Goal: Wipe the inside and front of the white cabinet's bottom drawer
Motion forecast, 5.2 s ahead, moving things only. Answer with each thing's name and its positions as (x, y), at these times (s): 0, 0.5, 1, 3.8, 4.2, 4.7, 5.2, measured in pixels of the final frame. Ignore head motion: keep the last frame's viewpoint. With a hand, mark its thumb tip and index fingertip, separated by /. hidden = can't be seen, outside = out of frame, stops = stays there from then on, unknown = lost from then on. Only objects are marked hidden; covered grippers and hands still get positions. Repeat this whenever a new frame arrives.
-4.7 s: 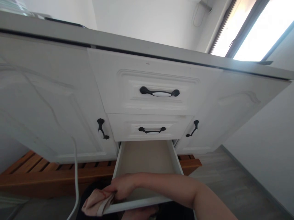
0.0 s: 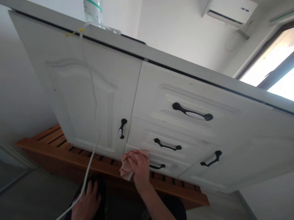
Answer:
pink cloth: (132, 164) (133, 160) (126, 168) hidden (146, 193) (150, 188) (152, 202)
left hand: (96, 194)/(96, 182) (96, 195)/(95, 182) (95, 195)/(93, 183) (98, 193)/(96, 182) (98, 196)/(99, 184) (144, 207)/(144, 189) (147, 209)/(149, 199)
right hand: (132, 164)/(129, 159) (133, 159)/(130, 157) (125, 164)/(125, 164) unknown

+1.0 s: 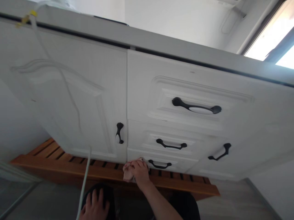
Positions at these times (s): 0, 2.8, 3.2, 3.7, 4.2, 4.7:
pink cloth: (131, 171) hidden (155, 197) (159, 192) (163, 207) outside
left hand: (104, 203)/(101, 190) (106, 200)/(103, 189) (106, 204)/(106, 191) (154, 213)/(153, 194) (158, 217)/(159, 204) (141, 201)/(141, 200)

